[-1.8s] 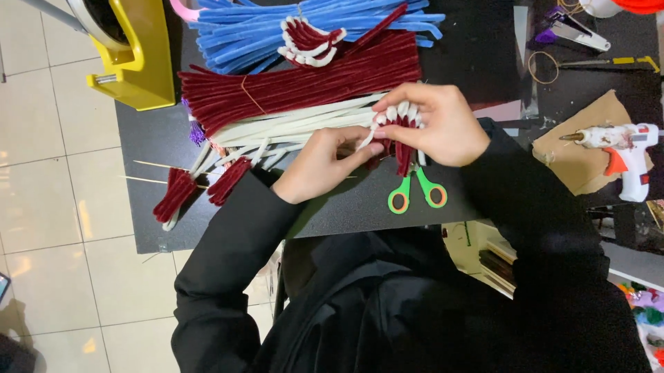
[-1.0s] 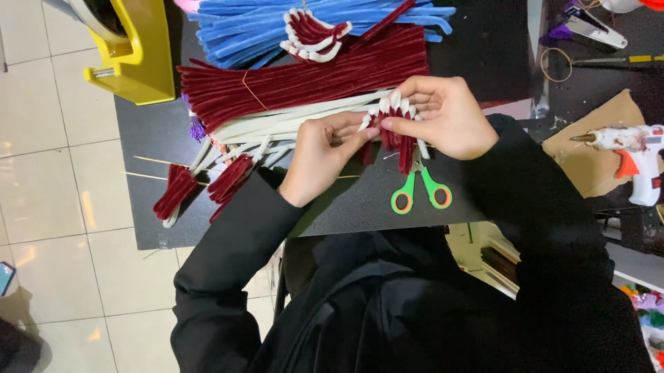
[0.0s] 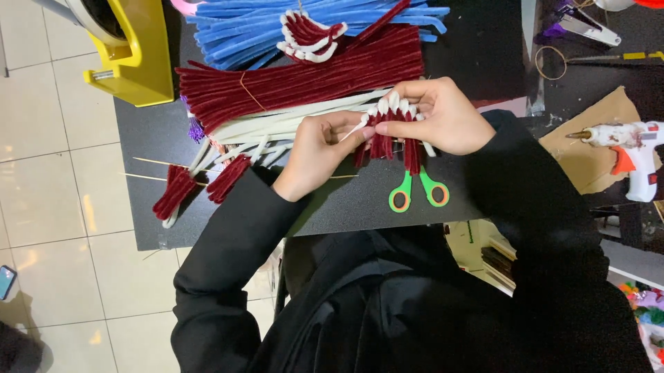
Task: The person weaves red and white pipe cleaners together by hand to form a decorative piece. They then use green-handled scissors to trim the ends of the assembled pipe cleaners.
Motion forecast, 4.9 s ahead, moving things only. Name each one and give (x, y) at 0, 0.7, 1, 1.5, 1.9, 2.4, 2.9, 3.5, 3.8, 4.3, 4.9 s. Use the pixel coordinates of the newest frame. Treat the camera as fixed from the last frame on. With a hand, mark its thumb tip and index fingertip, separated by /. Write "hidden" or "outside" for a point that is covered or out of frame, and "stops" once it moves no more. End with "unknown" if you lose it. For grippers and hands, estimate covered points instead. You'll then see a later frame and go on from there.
red and white woven pipe cleaner petal: (392, 123) (393, 123) (393, 122) (392, 120) (390, 118) (390, 119) (389, 128) (387, 122) (391, 118) (378, 117) (378, 120)
left hand: (374, 132)/(378, 116) (376, 132)/(378, 114) (376, 133)/(377, 113) (374, 130)/(377, 113) (371, 129)/(373, 112) (372, 130)/(372, 112) (369, 144)/(372, 110) (373, 144)/(372, 107) (371, 135)/(374, 112) (379, 125)/(372, 106) (379, 125)/(377, 110)
right hand: (377, 132)/(375, 111) (383, 130)/(382, 112) (384, 125)/(382, 104) (383, 128)/(381, 108) (381, 124)/(381, 101) (376, 126)/(380, 103) (367, 139)/(369, 108) (370, 139)/(370, 100) (379, 131)/(382, 97) (380, 113)/(378, 105) (372, 119)/(379, 113)

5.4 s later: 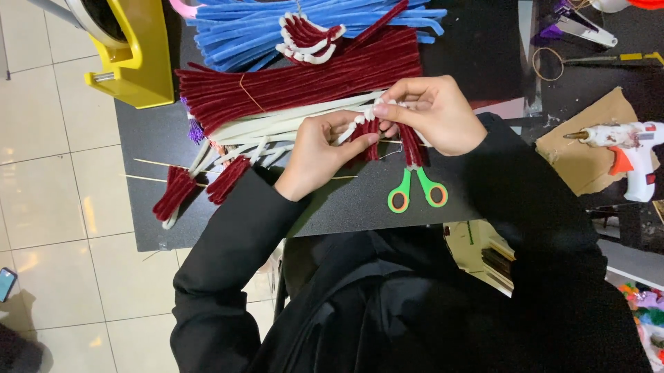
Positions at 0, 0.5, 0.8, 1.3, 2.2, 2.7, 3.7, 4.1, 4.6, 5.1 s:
red and white woven pipe cleaner petal: (378, 126) (377, 129) (375, 125) (368, 121) (371, 120) (372, 124) (362, 118) (361, 125) (355, 120) (357, 119)
left hand: (383, 135)/(379, 116) (385, 142)/(380, 102) (380, 133)/(378, 120) (373, 123)/(369, 124) (381, 125)/(375, 124) (383, 127)/(377, 135) (381, 127)/(368, 131) (380, 124)/(360, 145) (378, 120)/(365, 127) (375, 121)/(366, 128)
right hand: (376, 110)/(374, 104) (373, 111)/(370, 110) (374, 101)/(371, 100) (378, 125)/(377, 105) (376, 125)/(376, 103) (376, 122)/(378, 99) (376, 126)/(376, 103) (378, 128)/(379, 104) (385, 121)/(379, 95) (367, 122)/(371, 111)

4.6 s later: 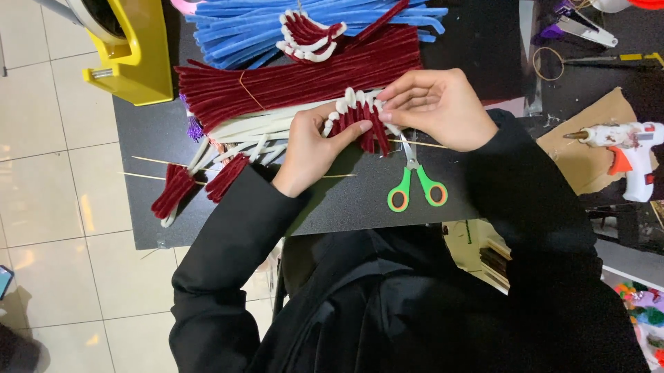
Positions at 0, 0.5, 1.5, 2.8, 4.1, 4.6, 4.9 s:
red and white woven pipe cleaner petal: (356, 118) (358, 118) (355, 113) (347, 107) (338, 105) stops
left hand: (379, 118)/(365, 126) (375, 120)/(367, 127) (367, 117)/(360, 137) (366, 109)/(363, 110) (358, 98)/(355, 122) (363, 110)/(352, 128) (358, 107)/(348, 124)
right hand: (385, 119)/(379, 94) (368, 120)/(372, 109) (371, 127)/(374, 100) (374, 109)/(372, 100) (366, 113)/(370, 91) (367, 117)/(371, 103) (367, 117)/(369, 107)

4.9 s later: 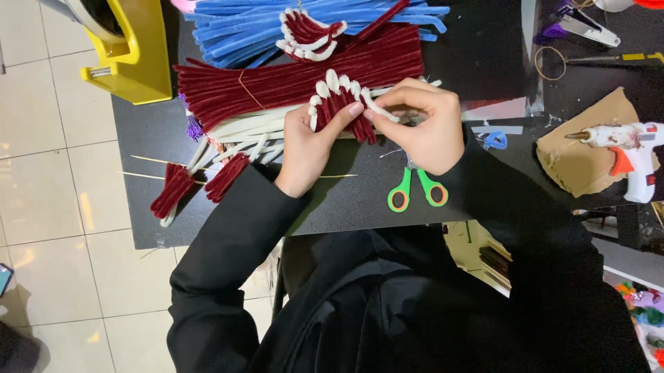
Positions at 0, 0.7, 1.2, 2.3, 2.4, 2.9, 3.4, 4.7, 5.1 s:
red and white woven pipe cleaner petal: (339, 107) (351, 116) (341, 111) (346, 107) (352, 106) (362, 117) (373, 119) (357, 130) (371, 148)
left hand: (360, 107)/(350, 123) (378, 115)/(364, 134) (368, 110)/(352, 129) (358, 109)/(365, 105) (346, 107)/(367, 79) (365, 122)/(384, 99) (372, 132)/(395, 84) (371, 136)/(398, 135) (368, 164)/(373, 135)
right hand: (368, 117)/(370, 106) (378, 103)/(375, 99) (374, 110)/(371, 95) (361, 121)/(373, 108) (368, 119)/(380, 108) (376, 127)/(387, 115) (371, 149)/(388, 150) (372, 153)/(379, 144) (395, 158)/(396, 149)

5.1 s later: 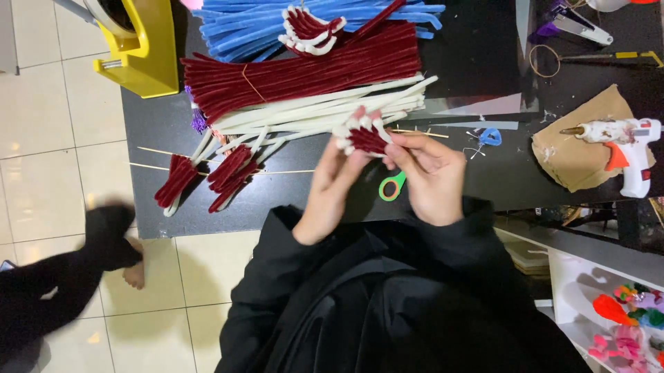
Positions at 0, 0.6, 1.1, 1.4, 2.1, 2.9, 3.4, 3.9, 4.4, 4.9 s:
red and white woven pipe cleaner petal: (365, 138) (376, 169) (373, 153) (362, 151) (360, 150) (356, 157) (356, 153) (390, 195) (375, 163) (364, 174)
left hand: (361, 151)/(366, 125) (360, 163)/(367, 144) (351, 164)/(360, 119) (353, 142)/(359, 116) (393, 147)/(404, 144) (354, 145)/(367, 130) (344, 144)/(361, 125) (296, 167)/(320, 140) (333, 160)/(345, 123) (378, 127)/(390, 142)
right hand: (389, 149)/(390, 140) (403, 162)/(394, 156) (400, 155)/(394, 146) (386, 159)/(383, 147) (387, 160)/(390, 156) (374, 165)/(378, 162) (380, 162)/(382, 158) (433, 198)/(416, 197) (405, 168)/(405, 160) (396, 166)/(390, 162)

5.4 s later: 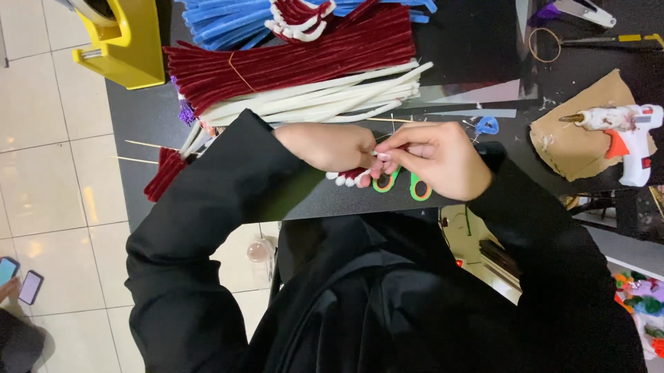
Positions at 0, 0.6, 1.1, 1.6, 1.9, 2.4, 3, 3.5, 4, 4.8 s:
red and white woven pipe cleaner petal: (355, 173) (357, 177) (351, 181) (351, 190) (383, 174) (393, 165) (384, 147) (357, 205) (376, 183) (378, 173)
left hand: (378, 160)/(363, 185) (385, 158)/(382, 185) (373, 162)/(360, 185) (383, 173)/(369, 192) (383, 180)/(368, 202) (385, 167)/(378, 196) (377, 153)/(368, 176) (386, 185)/(393, 211) (381, 194)/(367, 211) (381, 181)/(371, 198)
right hand: (387, 154)/(375, 151) (386, 152)/(380, 148) (390, 149)/(379, 151) (391, 170)/(386, 171) (390, 157)/(388, 160) (398, 162)/(395, 160) (390, 156)/(393, 156) (391, 197)/(397, 190) (387, 183)/(383, 185) (390, 174)/(422, 153)

